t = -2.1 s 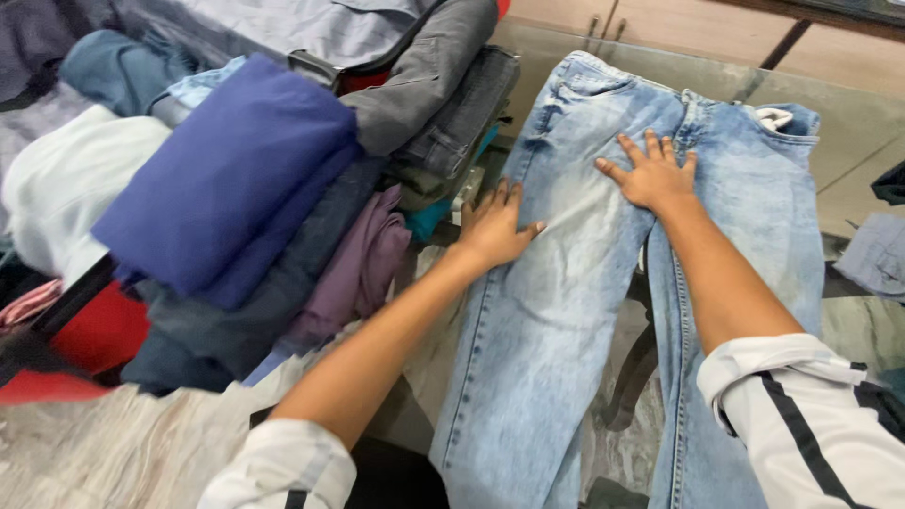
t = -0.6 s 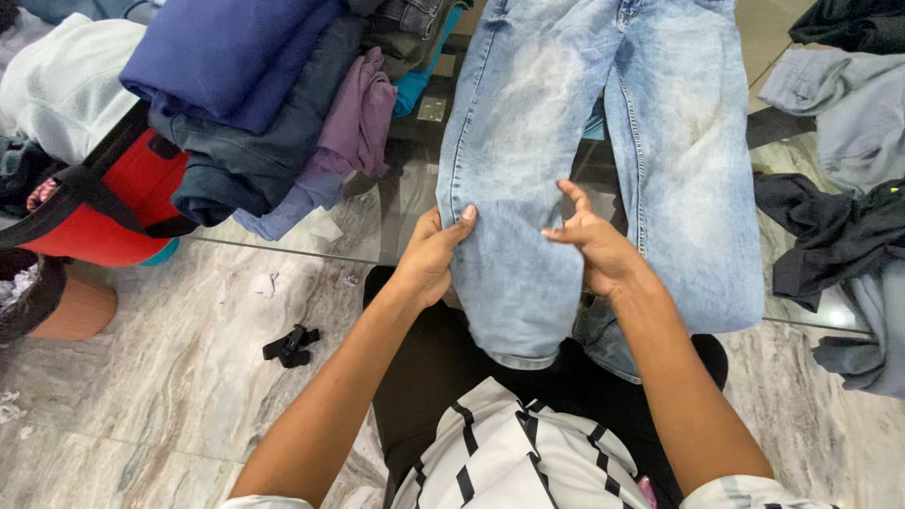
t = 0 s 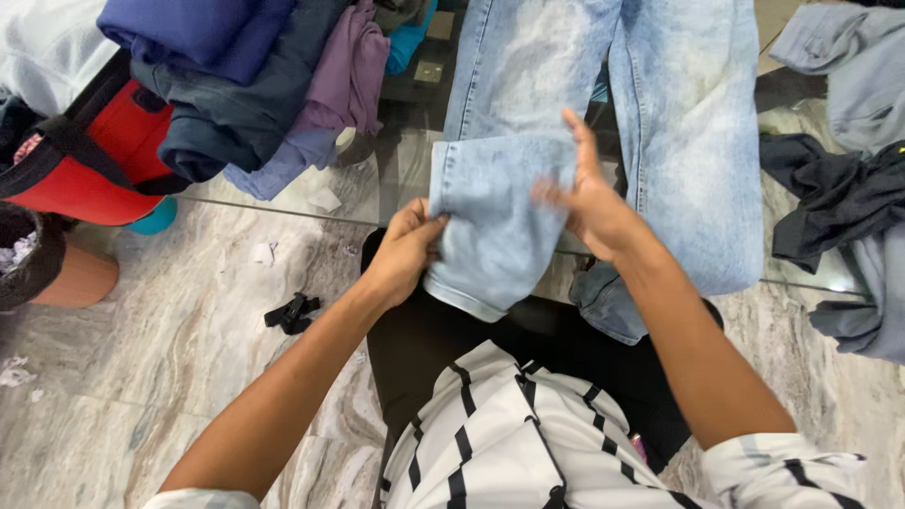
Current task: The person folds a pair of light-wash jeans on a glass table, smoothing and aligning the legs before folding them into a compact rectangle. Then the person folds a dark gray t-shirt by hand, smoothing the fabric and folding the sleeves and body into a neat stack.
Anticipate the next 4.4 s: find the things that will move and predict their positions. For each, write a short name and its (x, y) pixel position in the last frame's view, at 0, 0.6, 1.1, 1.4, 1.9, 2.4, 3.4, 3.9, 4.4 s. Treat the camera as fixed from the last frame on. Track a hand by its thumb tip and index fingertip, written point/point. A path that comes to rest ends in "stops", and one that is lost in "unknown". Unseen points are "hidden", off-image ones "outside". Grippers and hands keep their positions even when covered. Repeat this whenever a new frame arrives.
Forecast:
light-wash blue jeans: (601, 99) (611, 109) (621, 93) (612, 89) (612, 90) (603, 96) (603, 98) (603, 83) (558, 86)
left hand: (448, 215)/(451, 212) (433, 230)/(425, 218) (531, 129)/(522, 95) (581, 114)/(584, 78) (637, 134)/(637, 94) (690, 56)/(677, 54) (705, 49)/(697, 20) outside outside
right hand: (541, 190)/(570, 118) (504, 171)/(521, 125) (624, 98)/(624, 81) (669, 108)/(690, 76) (665, 143)/(693, 100) (736, 35)/(742, 35) outside outside outside

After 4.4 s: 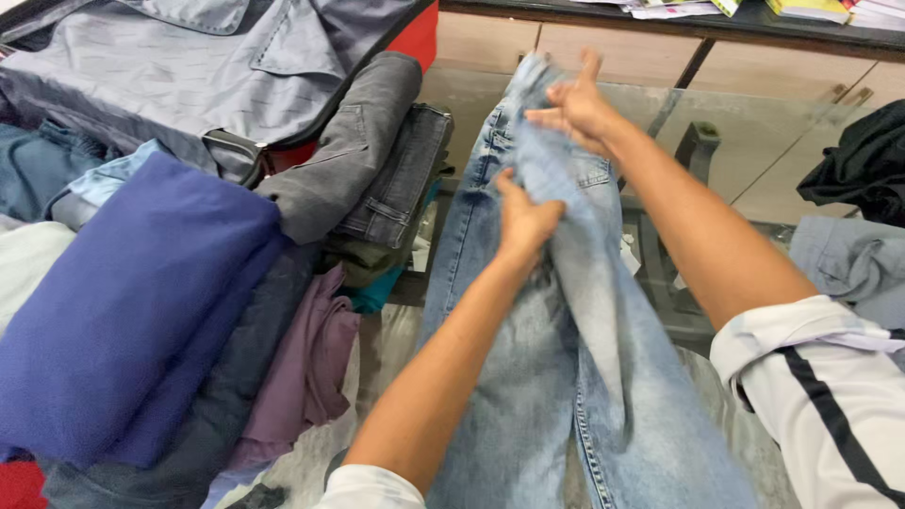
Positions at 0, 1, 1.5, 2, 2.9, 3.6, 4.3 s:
light-wash blue jeans: (559, 304) (552, 305) (559, 289) (552, 284) (541, 294) (551, 292) (559, 306)
left hand: (564, 204)/(512, 167) (550, 217)/(510, 205) (530, 226)/(530, 193) (495, 194)/(496, 191) (611, 291)/(615, 219) (617, 305)/(614, 228) (554, 256)/(552, 225)
right hand: (554, 99)/(578, 60) (545, 150)/(541, 136) (562, 66)/(561, 57) (507, 126)/(520, 93) (614, 131)/(621, 112) (611, 86)/(618, 64) (557, 207)/(558, 169)

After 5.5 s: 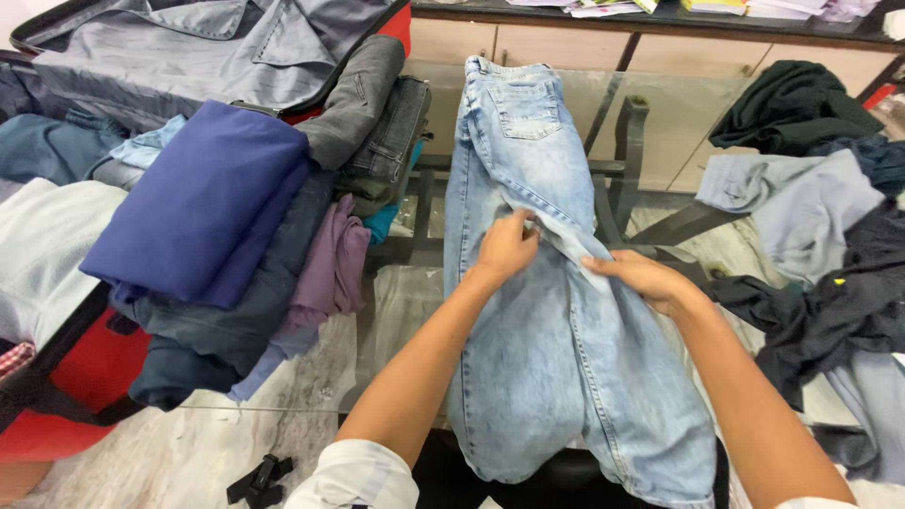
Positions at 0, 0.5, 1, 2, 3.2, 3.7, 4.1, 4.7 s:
light-wash blue jeans: (544, 254) (541, 276) (540, 270) (519, 251) (535, 232) (551, 240) (557, 239) (552, 221)
left hand: (532, 233)/(530, 220) (541, 211)/(540, 222) (512, 237)/(499, 223) (491, 254)/(471, 227) (509, 210)/(488, 214) (522, 230)/(510, 239) (499, 211)/(485, 183) (503, 209)/(482, 179)
right hand: (590, 260)/(585, 274) (547, 249)/(562, 220) (608, 347)/(597, 299) (494, 210)/(499, 191) (503, 194)/(494, 188) (538, 233)/(536, 204) (541, 199)/(557, 204) (492, 151)/(496, 145)

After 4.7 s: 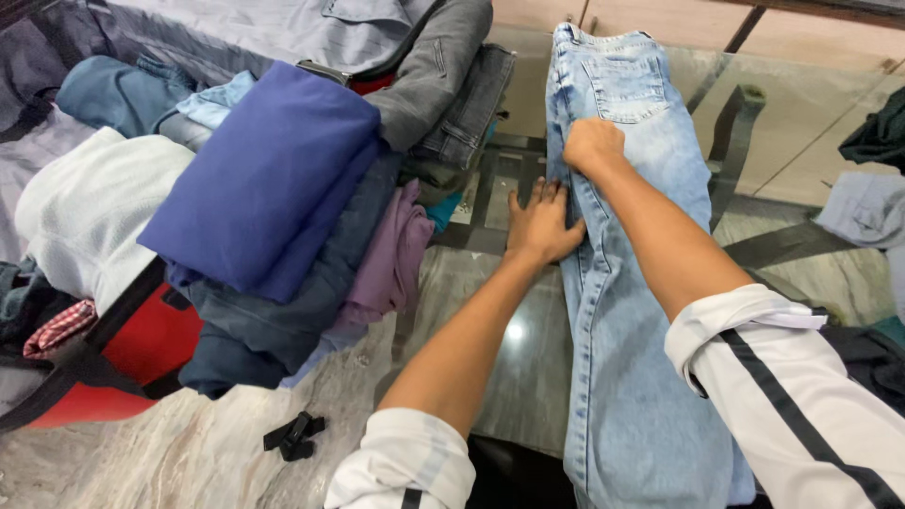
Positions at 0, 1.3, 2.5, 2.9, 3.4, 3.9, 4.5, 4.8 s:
light-wash blue jeans: (636, 240) (635, 215) (633, 236) (652, 282) (665, 293) (639, 287) (644, 276) (641, 271)
left hand: (582, 222)/(560, 183) (611, 141)/(574, 128) (593, 232)/(574, 220) (592, 272)/(566, 267) (598, 301)/(570, 272) (594, 398)/(568, 351) (590, 288)/(566, 267) (570, 292)/(559, 262)
right hand: (575, 148)/(579, 140) (616, 171)/(622, 144) (621, 326)/(624, 296) outside/(624, 458) outside (670, 359)/(702, 325) (694, 301)/(691, 297) (709, 309)/(713, 294)

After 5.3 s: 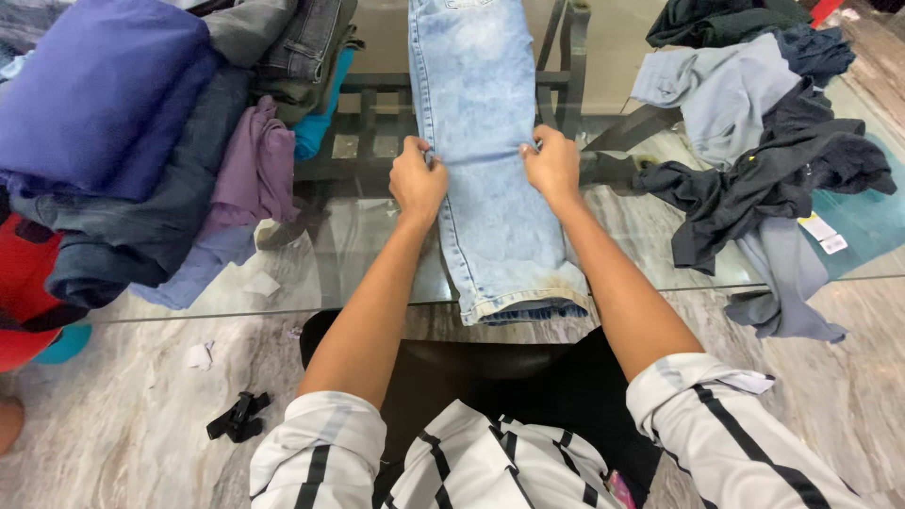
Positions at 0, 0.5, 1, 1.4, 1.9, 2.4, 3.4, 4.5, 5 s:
left hand: (435, 158)/(424, 147) (439, 157)/(425, 144) (448, 162)/(437, 151) (450, 179)/(464, 165) (451, 296)/(482, 260) (483, 290)/(509, 251) (475, 186)/(461, 172) (499, 176)/(504, 164) (486, 204)/(500, 183)
right hand: (521, 147)/(533, 141) (517, 158)/(519, 156) (529, 163)/(527, 148) (537, 175)/(543, 148) (551, 304)/(528, 277) (564, 281)/(545, 258) (522, 198)/(553, 193) (532, 169)/(539, 151) (500, 251)/(503, 186)

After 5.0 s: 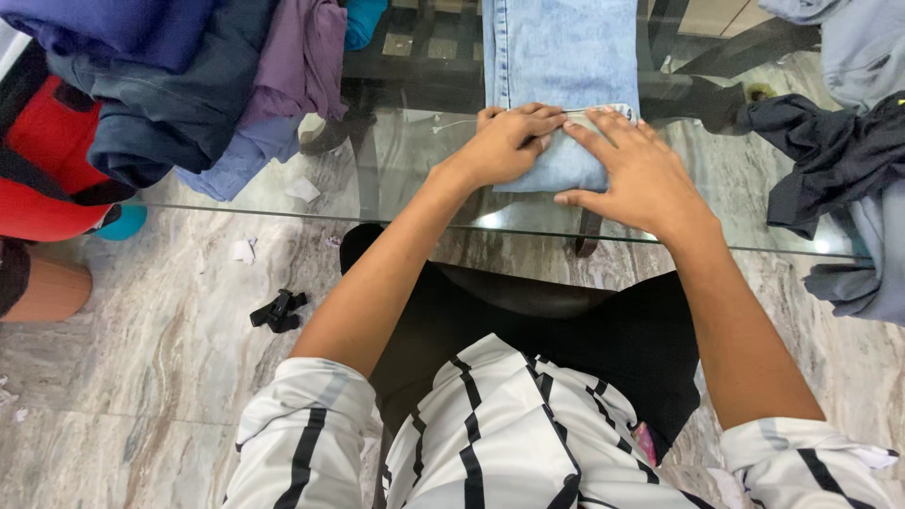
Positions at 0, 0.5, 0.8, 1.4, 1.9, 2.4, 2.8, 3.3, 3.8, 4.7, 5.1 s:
light-wash blue jeans: (561, 64) (560, 70) (568, 52) (557, 36) (570, 44) (567, 31) (558, 35) (561, 45) (568, 49) (570, 26) (577, 25)
left hand: (546, 143)/(566, 117) (528, 215)/(552, 153) (542, 160)/(549, 108) (506, 115)/(483, 125) (528, 114)/(548, 61) (531, 122)/(525, 86) (526, 128)/(510, 94) (552, 143)/(561, 127) (518, 258)/(544, 162) (516, 121)/(483, 101) (527, 98)/(520, 51)
right hand: (556, 202)/(571, 123) (625, 203)/(592, 156) (615, 162)/(622, 131) (604, 92)/(635, 69) (599, 149)/(566, 125) (523, 105)/(522, 73) (547, 121)/(585, 84) (564, 206)/(575, 151) (612, 220)/(600, 169) (607, 131)/(647, 94) (614, 130)/(613, 100)

